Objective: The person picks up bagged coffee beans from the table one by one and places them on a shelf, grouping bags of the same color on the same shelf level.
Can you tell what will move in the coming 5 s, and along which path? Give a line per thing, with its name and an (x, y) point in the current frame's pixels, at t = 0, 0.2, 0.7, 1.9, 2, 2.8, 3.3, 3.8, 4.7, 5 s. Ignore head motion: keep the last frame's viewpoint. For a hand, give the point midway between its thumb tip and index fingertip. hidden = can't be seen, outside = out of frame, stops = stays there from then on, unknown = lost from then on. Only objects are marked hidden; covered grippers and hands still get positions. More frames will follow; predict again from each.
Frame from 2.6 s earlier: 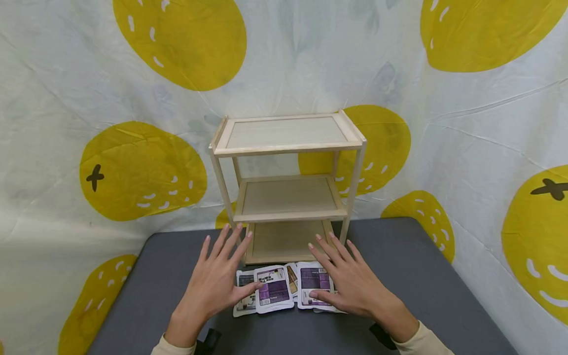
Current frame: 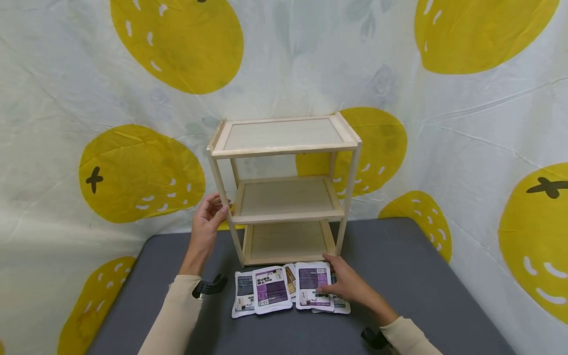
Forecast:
purple and white coffee bag: (313, 286) (313, 286) (314, 287) (315, 282) (315, 282) (317, 279) (320, 271) (318, 263) (318, 242) (318, 237)
right hand: (326, 274) (320, 276) (318, 284) (322, 280) (322, 280) (324, 276) (327, 268) (327, 259) (330, 238) (332, 232)

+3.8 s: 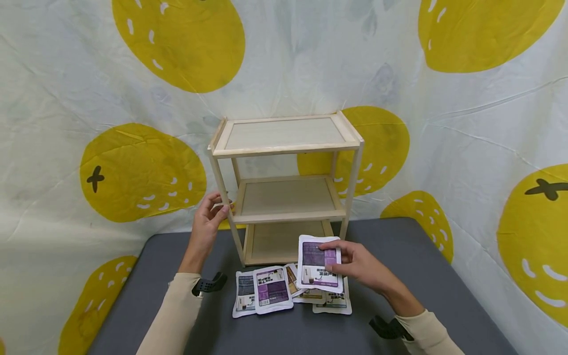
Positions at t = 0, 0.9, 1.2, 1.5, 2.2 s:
purple and white coffee bag: (319, 263) (319, 243) (320, 237) (319, 230) (320, 211)
right hand: (328, 259) (332, 238) (333, 232) (334, 225) (336, 207)

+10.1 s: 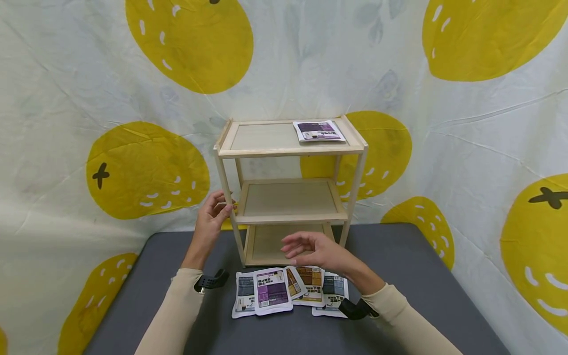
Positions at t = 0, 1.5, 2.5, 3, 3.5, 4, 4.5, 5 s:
purple and white coffee bag: (272, 291) (272, 291) (272, 294) (274, 293) (275, 291) (278, 288) (280, 288) (283, 286)
right hand: (292, 253) (282, 275) (277, 287) (277, 285) (280, 286) (284, 283) stops

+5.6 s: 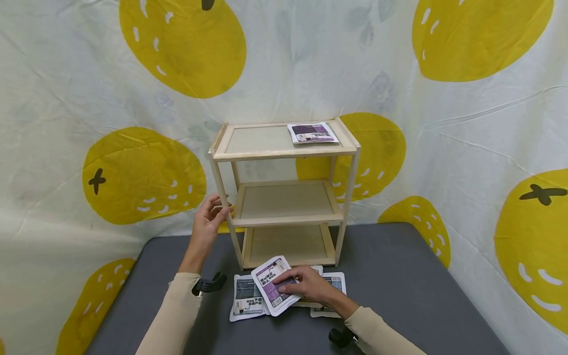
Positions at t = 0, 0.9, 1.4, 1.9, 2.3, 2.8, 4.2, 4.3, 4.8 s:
purple and white coffee bag: (277, 285) (279, 299) (277, 293) (280, 291) (284, 288) (285, 279) (284, 250) (284, 247) (285, 232)
right hand: (282, 288) (286, 291) (284, 287) (287, 283) (290, 276) (293, 268) (293, 239) (293, 236) (296, 221)

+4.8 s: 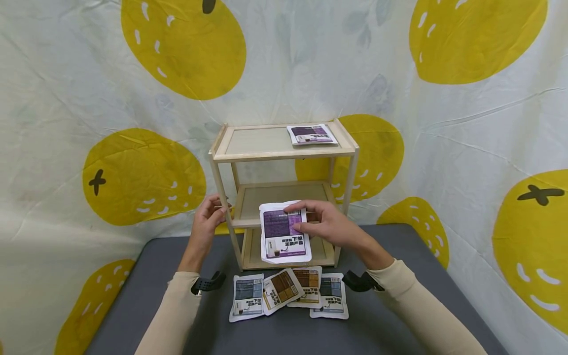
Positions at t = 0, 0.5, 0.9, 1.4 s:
purple and white coffee bag: (285, 232) (280, 215) (273, 195) (273, 169)
right hand: (295, 221) (291, 203) (286, 183) (285, 159)

